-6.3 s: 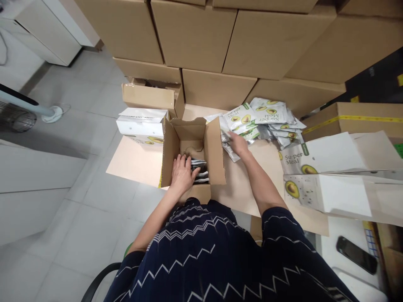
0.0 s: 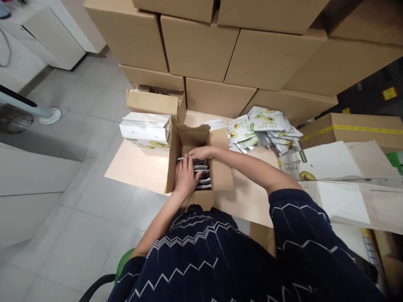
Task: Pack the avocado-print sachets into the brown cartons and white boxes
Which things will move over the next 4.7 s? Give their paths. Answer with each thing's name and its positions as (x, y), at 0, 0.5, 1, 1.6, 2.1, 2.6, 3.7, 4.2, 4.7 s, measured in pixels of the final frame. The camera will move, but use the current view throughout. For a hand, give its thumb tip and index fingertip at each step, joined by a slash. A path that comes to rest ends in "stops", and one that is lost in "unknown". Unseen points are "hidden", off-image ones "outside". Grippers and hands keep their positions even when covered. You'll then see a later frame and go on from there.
white avocado-print sachet: (215, 125) (215, 125) (215, 125) (217, 125) (220, 137) (265, 110) (193, 158) (196, 158) (199, 159)

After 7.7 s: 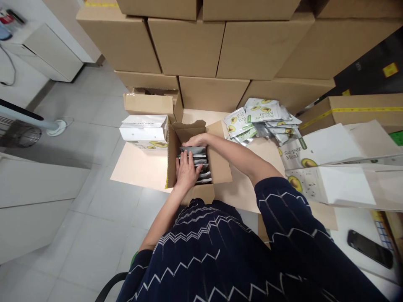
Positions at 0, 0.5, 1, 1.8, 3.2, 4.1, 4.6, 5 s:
white avocado-print sachet: (237, 122) (237, 122) (237, 122) (236, 121) (187, 147) (194, 150) (198, 152) (200, 152)
right hand: (182, 145)/(186, 150) (188, 157)/(192, 161) (183, 152)/(188, 154) (238, 133)/(234, 123) (185, 142)/(186, 144) unknown

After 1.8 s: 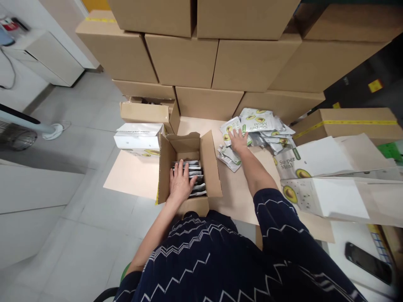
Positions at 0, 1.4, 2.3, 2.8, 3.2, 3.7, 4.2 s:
white avocado-print sachet: (232, 130) (182, 157) (190, 159) (194, 161) stops
green avocado spout pouch: hidden hidden (230, 153) (230, 153) (230, 153) (222, 158) (225, 166)
right hand: (234, 142)/(230, 132) (180, 152)/(182, 153) unknown

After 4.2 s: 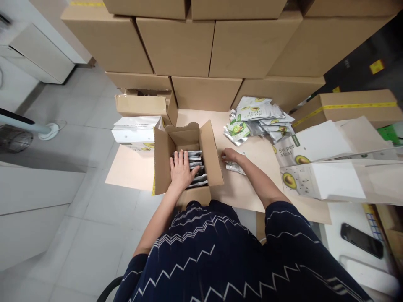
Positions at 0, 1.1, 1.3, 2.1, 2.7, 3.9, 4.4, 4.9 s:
green avocado spout pouch: (225, 157) (215, 123) (185, 139) (183, 149) (193, 150) (195, 151) (195, 151) hidden
silver-backed spout pouch: (236, 167) (236, 167) (236, 167) (236, 167) hidden (242, 168) (245, 143) (189, 133)
right hand: (224, 160)/(222, 157) (232, 116)/(223, 120) (192, 134)/(185, 138) (189, 151)/(185, 153) (172, 142)/(180, 146) (225, 163)/(226, 158) (255, 142)/(253, 136) (193, 131)/(188, 124)

